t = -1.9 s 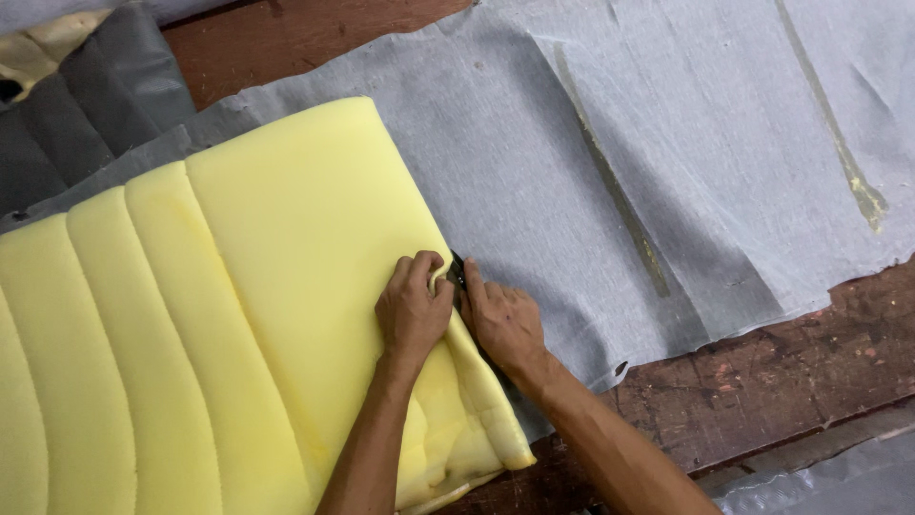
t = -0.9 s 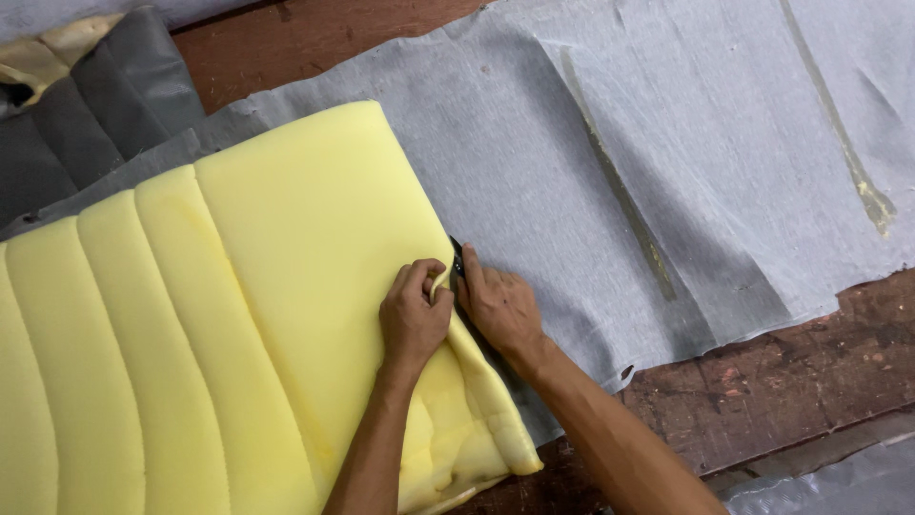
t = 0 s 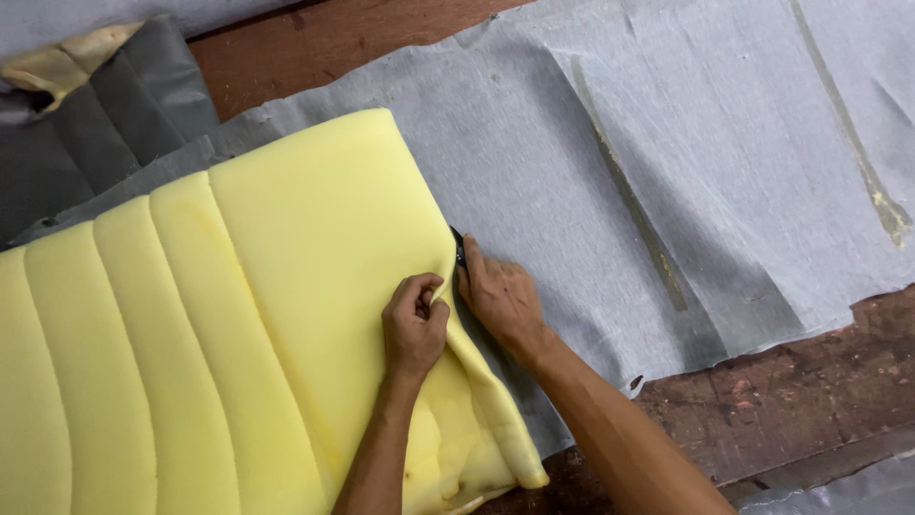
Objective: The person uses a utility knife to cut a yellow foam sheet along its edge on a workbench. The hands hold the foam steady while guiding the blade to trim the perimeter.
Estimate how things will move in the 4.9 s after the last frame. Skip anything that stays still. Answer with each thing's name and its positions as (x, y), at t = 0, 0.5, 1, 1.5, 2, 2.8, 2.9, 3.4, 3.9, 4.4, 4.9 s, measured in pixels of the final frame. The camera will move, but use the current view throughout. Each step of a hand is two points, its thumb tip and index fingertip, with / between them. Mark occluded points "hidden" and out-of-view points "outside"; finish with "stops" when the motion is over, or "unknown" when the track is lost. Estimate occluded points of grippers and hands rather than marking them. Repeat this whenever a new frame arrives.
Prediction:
blue and black thread snips: (460, 253) (455, 239) (457, 241) (455, 226) (453, 221) (460, 233) (462, 237) (450, 224) (458, 231) (469, 239) (468, 244)
left hand: (436, 299)/(438, 283) (438, 305)/(438, 287) (424, 302)/(435, 276) (440, 318)/(449, 292) (469, 297)/(458, 297) (426, 260)/(429, 238) (422, 264)/(432, 236) (419, 277)/(434, 245) (435, 272)/(449, 250) (413, 230)/(405, 218) (430, 236)/(432, 209)
right hand: (460, 270)/(470, 237) (451, 257)/(465, 223) (458, 259)/(467, 225) (454, 246)/(465, 212) (464, 248)/(463, 205) (462, 256)/(469, 219) (464, 260)/(473, 225) (450, 242)/(458, 207) (461, 253)/(467, 218) (474, 260)/(479, 224) (470, 265)/(476, 230)

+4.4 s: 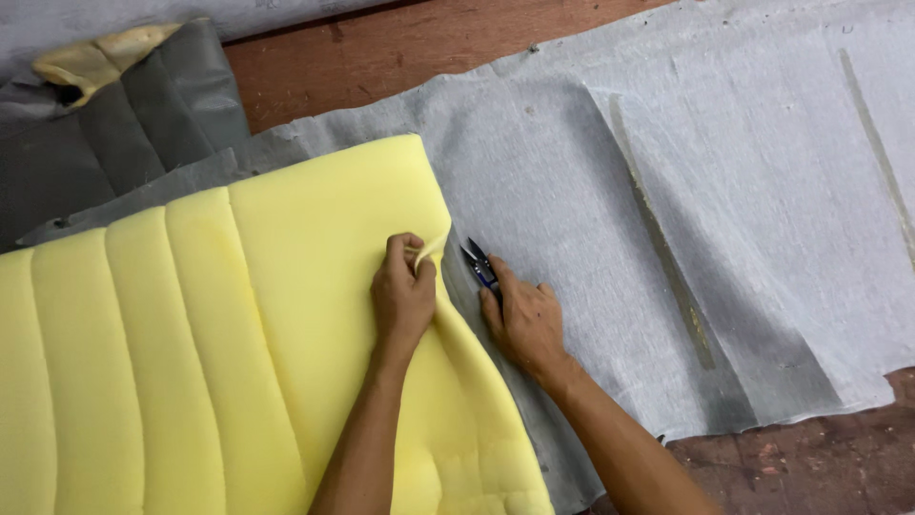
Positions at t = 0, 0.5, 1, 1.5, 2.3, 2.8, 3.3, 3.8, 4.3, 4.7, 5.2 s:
blue and black thread snips: (482, 269) (480, 274) (486, 278) (473, 268) (453, 242) (452, 240) (451, 241) (453, 243) (456, 248) (453, 234) (453, 234)
left hand: (426, 256)/(418, 243) (442, 264)/(447, 237) (439, 252)/(418, 239) (430, 252)/(426, 225) (435, 250)/(426, 229) (436, 257)/(435, 240) (436, 256)/(432, 242) (427, 248)/(423, 238) stops
right hand: (485, 291)/(493, 255) (481, 296)/(490, 260) (487, 298)/(498, 265) (472, 288)/(484, 248) (457, 263)/(467, 229) (453, 256)/(465, 221) (450, 255)/(463, 219) (453, 259)/(465, 225) (454, 263)/(469, 228) (450, 250)/(465, 216) (452, 249)/(461, 218)

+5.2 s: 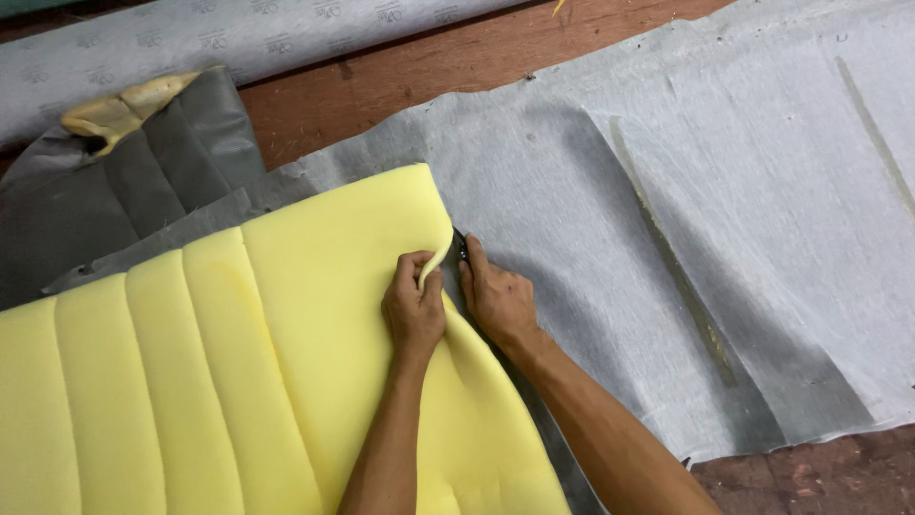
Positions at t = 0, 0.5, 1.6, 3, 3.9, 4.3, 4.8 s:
blue and black thread snips: (463, 252) (495, 262) (497, 265) (468, 237) (499, 253) (479, 179) (465, 164)
yellow quilted foam sheet: (283, 396) (288, 390) (290, 384) (293, 388) (285, 370) (290, 324) (314, 264)
left hand: (435, 269)/(430, 259) (467, 256)/(442, 231) (445, 220)/(448, 218) (451, 226)/(440, 226) (443, 179)/(413, 164) (432, 176)/(418, 178) (421, 183)/(416, 181)
right hand: (463, 266)/(471, 236) (490, 274)/(505, 242) (489, 279)/(504, 249) (469, 250)/(477, 221) (491, 258)/(505, 245) (474, 182)/(479, 167) (460, 163)/(466, 156)

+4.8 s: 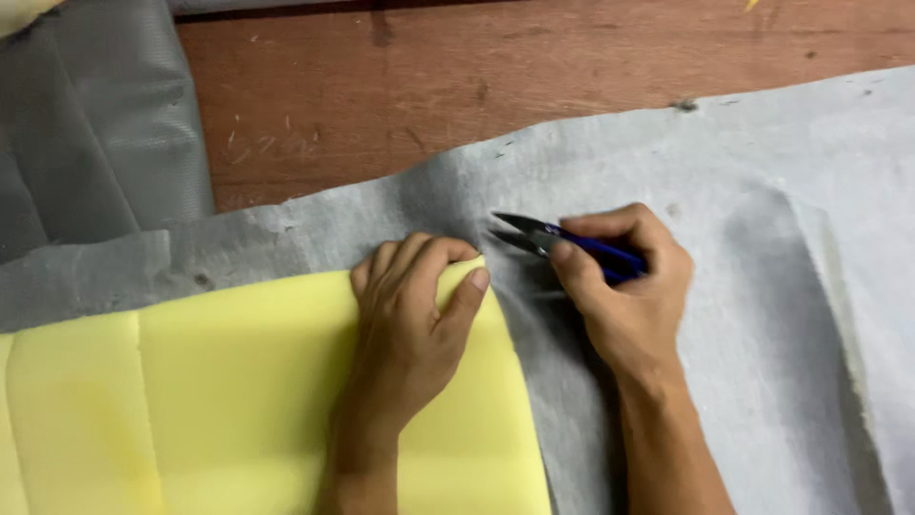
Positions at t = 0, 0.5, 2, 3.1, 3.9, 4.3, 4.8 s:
blue and black thread snips: (569, 245) (578, 267) (638, 238) (533, 201) (519, 215) (514, 224) (508, 233)
yellow quilted foam sheet: (236, 436) (229, 442) (227, 442) (254, 445) (268, 440) (267, 442) (262, 448)
left hand: (482, 272)/(469, 258) (479, 276)/(473, 276) (484, 299)/(471, 286) (500, 289)/(491, 278) (515, 297)/(496, 277) (509, 290)/(496, 277) (507, 286)/(498, 275)
right hand: (560, 243)/(573, 227) (575, 264)/(584, 251) (679, 220)/(650, 214) (529, 149)/(539, 108) (511, 164)/(524, 118) (507, 163)/(508, 126) (496, 185)/(494, 150)

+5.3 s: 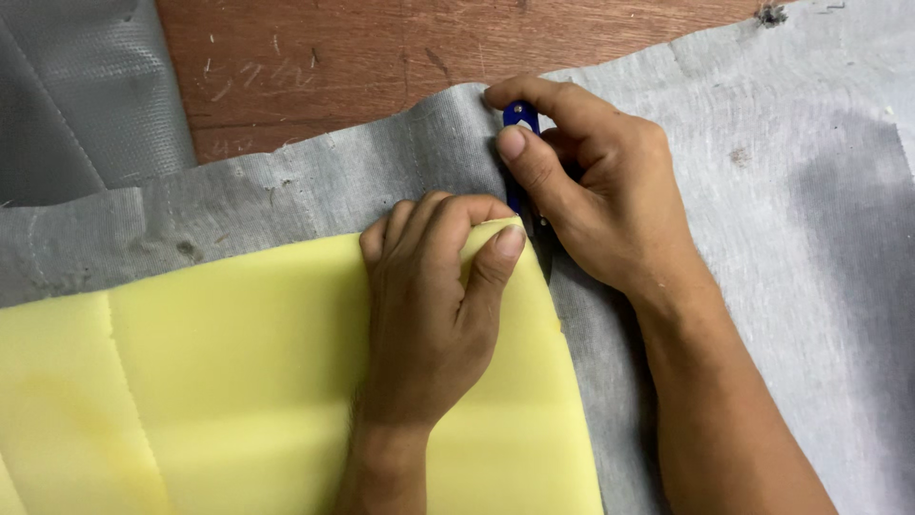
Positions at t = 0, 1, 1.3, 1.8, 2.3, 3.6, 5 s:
blue and black thread snips: (519, 189) (547, 192) (541, 187) (620, 98) (606, 280) (574, 272) (563, 265)
yellow quilted foam sheet: (240, 418) (257, 412) (258, 402) (253, 407) (252, 420) stops
left hand: (519, 227)/(508, 222) (523, 247)/(506, 237) (549, 275)/(515, 252) (536, 273)/(515, 260) (534, 272)/(518, 264) (533, 281)/(514, 265) (531, 293)/(523, 275)
right hand: (503, 138)/(496, 99) (519, 130)/(523, 88) (518, 180)/(516, 113) (598, 76)/(630, 21) (600, 310)/(578, 241) (578, 305)/(583, 250) (577, 294)/(594, 261)

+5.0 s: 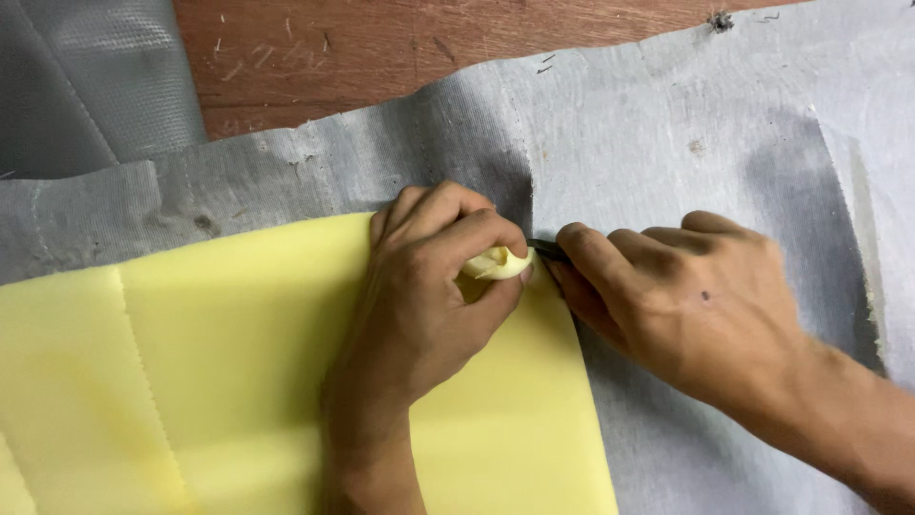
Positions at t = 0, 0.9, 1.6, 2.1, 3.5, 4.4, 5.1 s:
blue and black thread snips: (550, 250) (556, 268) (580, 265) (565, 285) (567, 238) (626, 261) (573, 313)
yellow quilted foam sheet: (252, 398) (252, 400) (252, 407) (257, 400) (234, 412) (228, 421) (238, 410)
left hand: (522, 274)/(515, 256) (531, 285)/(515, 270) (511, 297)/(509, 286) (515, 296)/(510, 284) (525, 318)/(516, 300) (530, 325)/(517, 297) (527, 330)/(514, 314)
right hand: (564, 276)/(579, 246) (579, 291)/(574, 258) (596, 288)/(601, 260) (601, 313)/(584, 270) (546, 248)/(556, 200) (595, 276)/(587, 224) (583, 335)/(567, 289)

